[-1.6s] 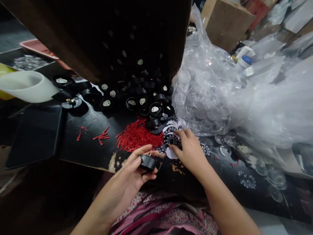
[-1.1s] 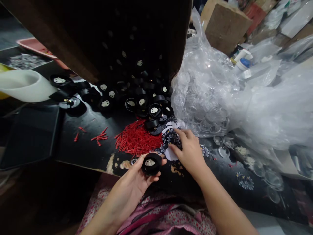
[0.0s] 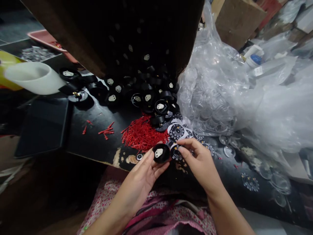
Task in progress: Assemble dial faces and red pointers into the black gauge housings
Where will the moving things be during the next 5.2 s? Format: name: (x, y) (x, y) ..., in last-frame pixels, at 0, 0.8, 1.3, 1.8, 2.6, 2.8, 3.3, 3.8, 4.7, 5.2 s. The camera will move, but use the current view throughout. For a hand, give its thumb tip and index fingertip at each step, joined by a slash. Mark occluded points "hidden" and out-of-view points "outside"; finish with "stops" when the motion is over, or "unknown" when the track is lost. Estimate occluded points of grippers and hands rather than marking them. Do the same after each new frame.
black gauge housing: (161, 153) (169, 169) (135, 156) (146, 157) (158, 156) (158, 158) (163, 155) (164, 154) (171, 154) (174, 162)
black printed dial face: (177, 152) (169, 170) (136, 157) (147, 157) (162, 156) (162, 160) (164, 156) (165, 153) (172, 155) hidden
red pointer: hidden hidden hidden (159, 157) (162, 160) (162, 163) (165, 158) (166, 152) hidden hidden
clear round gauge cover: hidden hidden hidden hidden hidden hidden hidden hidden (173, 154) (175, 162)
left hand: (154, 150)/(162, 147) (168, 170)/(169, 157) (136, 156)/(138, 147) (145, 157)/(149, 149) (162, 160)/(161, 152) (163, 163)/(161, 155) (164, 160)/(166, 149) (162, 154)/(164, 147) (168, 149)/(173, 145) (180, 164)/(181, 151)
right hand: (178, 148)/(173, 144) (176, 169)/(169, 159) (159, 149)/(160, 150) (160, 157)/(163, 157) (168, 160)/(168, 167) (168, 162)/(168, 169) (169, 161)/(170, 167) (170, 154)/(169, 157) (182, 150)/(174, 140) (177, 144)/(177, 158)

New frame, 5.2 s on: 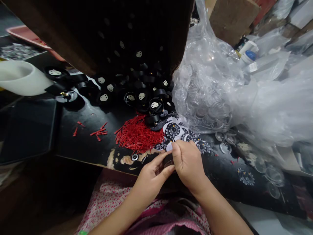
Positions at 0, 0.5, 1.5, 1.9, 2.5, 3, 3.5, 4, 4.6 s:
black gauge housing: (156, 106) (156, 106) (155, 164) (158, 160) (162, 154) (166, 158) (153, 168) (125, 159) (132, 150)
black printed dial face: hidden hidden (194, 141) (202, 144) (174, 157) (168, 159) (155, 168) (126, 159) (133, 150)
left hand: (176, 163)/(177, 149) (106, 160)/(100, 140) (156, 162)/(158, 152) (152, 153)/(160, 149) (156, 151)/(162, 145) (163, 160)/(165, 149) (153, 168)/(153, 156) (128, 159)/(130, 148) (137, 153)/(136, 139)
right hand: (172, 143)/(173, 157) (162, 154)/(161, 160) (188, 153)/(187, 145) (201, 146)/(200, 139) (178, 153)/(170, 148) (173, 155)/(174, 153) (168, 166)/(162, 157) (150, 149)/(152, 149) (158, 157)/(156, 161)

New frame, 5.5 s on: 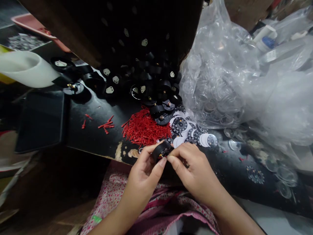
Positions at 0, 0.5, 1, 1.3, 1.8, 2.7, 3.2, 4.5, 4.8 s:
black gauge housing: (161, 151) (161, 154) (167, 150) (170, 149) (169, 146) (178, 156) hidden hidden hidden
black gauge housing: (73, 89) (73, 89) (73, 89) (73, 89) (73, 89) (73, 89) (73, 89) (162, 160) (167, 157)
black printed dial face: (165, 152) hidden hidden hidden (170, 146) hidden hidden hidden hidden
red pointer: (164, 156) hidden hidden hidden (169, 146) hidden hidden hidden hidden
clear round gauge cover: hidden hidden hidden hidden (207, 120) (179, 155) hidden hidden hidden
left hand: (165, 156)/(164, 148) (164, 157)/(163, 147) (165, 151)/(167, 141) (169, 154)/(168, 141) (165, 144)/(169, 139) (182, 159)/(184, 144) (83, 183)/(81, 166) (157, 152)/(164, 146) (163, 150)/(171, 145)
right hand: (169, 157)/(170, 166) (168, 157)/(173, 170) (173, 150)/(170, 153) (178, 146)/(178, 151) (202, 123)/(199, 118) (184, 136)/(181, 152) (170, 144)/(170, 154) (166, 172)/(162, 147) (211, 142)/(213, 134)

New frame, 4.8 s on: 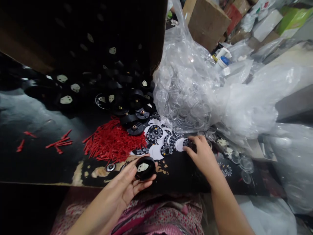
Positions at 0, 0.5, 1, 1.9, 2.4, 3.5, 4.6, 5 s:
black gauge housing: (145, 168) (143, 168) (143, 158) (149, 164) (125, 178) (128, 159) (137, 163) (138, 165)
black printed dial face: (188, 144) (183, 141) (159, 157) (149, 165) (122, 179) (122, 161) (135, 165) (138, 164)
red pointer: hidden hidden hidden hidden hidden (142, 160) (139, 167) (141, 164)
left hand: (136, 162)/(146, 156) (135, 160)/(147, 157) (134, 158)/(142, 150) (143, 166)/(148, 154) (127, 177)/(127, 165) (126, 159)/(134, 154) (139, 167)/(139, 158) (139, 169)/(140, 160)
right hand: (188, 146)/(189, 138) (188, 138)/(183, 137) (162, 151)/(158, 147) (154, 157)/(158, 159) (140, 172)/(132, 170) (146, 160)/(146, 163) (145, 167)/(145, 172) (143, 171)/(148, 180)

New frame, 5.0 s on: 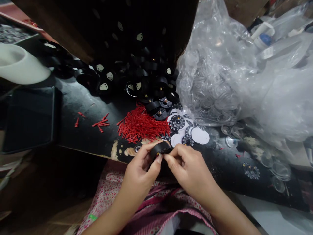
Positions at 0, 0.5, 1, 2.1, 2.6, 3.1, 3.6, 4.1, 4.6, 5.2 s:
black gauge housing: (160, 150) (163, 149) (166, 144) (171, 155) hidden hidden hidden hidden hidden hidden
black gauge housing: (153, 106) (153, 106) (153, 106) (153, 106) (153, 106) (135, 91) (151, 148) (168, 145) (170, 149) (161, 165)
black printed dial face: (163, 149) (164, 150) (167, 144) hidden hidden hidden hidden hidden hidden hidden
black printed dial face: (177, 122) (177, 122) (177, 122) (177, 122) (177, 122) (177, 122) (182, 125) (170, 147) (172, 150) (162, 165)
red pointer: (164, 150) (166, 147) (167, 144) hidden hidden hidden hidden hidden hidden hidden
clear round gauge cover: hidden hidden (199, 105) (172, 155) hidden hidden hidden hidden hidden hidden
left hand: (162, 154)/(163, 146) (161, 147)/(164, 140) (162, 146)/(163, 134) (177, 157)/(178, 143) unknown
right hand: (166, 156)/(171, 166) (169, 148)/(167, 152) (201, 111)/(196, 98) (176, 137)/(174, 151) (165, 143)/(163, 151) (185, 138)/(183, 139) (184, 127)/(183, 125) (177, 141)/(167, 135) (176, 144)/(175, 143) (171, 162)/(164, 154)

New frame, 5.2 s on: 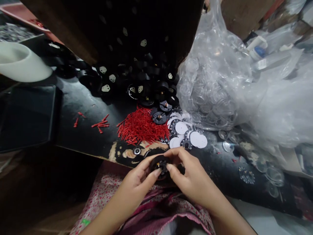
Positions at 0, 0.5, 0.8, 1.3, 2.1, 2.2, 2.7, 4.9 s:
black gauge housing: (161, 167) (121, 152) (130, 151) (148, 150) (160, 149) (159, 151) (163, 148) hidden
black printed dial face: (162, 168) (123, 152) (132, 151) (149, 150) (163, 149) (162, 152) (163, 148) hidden
left hand: (161, 165)/(163, 154) (124, 150)/(127, 144) (135, 150)/(139, 143) (150, 150)/(153, 142) (162, 154)/(162, 146) (161, 156)/(162, 147) (164, 153)/(166, 140) unknown
right hand: (170, 164)/(164, 156) (146, 147)/(147, 148) (151, 146)/(152, 149) (164, 155)/(166, 157) (169, 154)/(168, 161) (169, 156)/(169, 163) (171, 155)/(172, 161) (179, 141)/(177, 150)

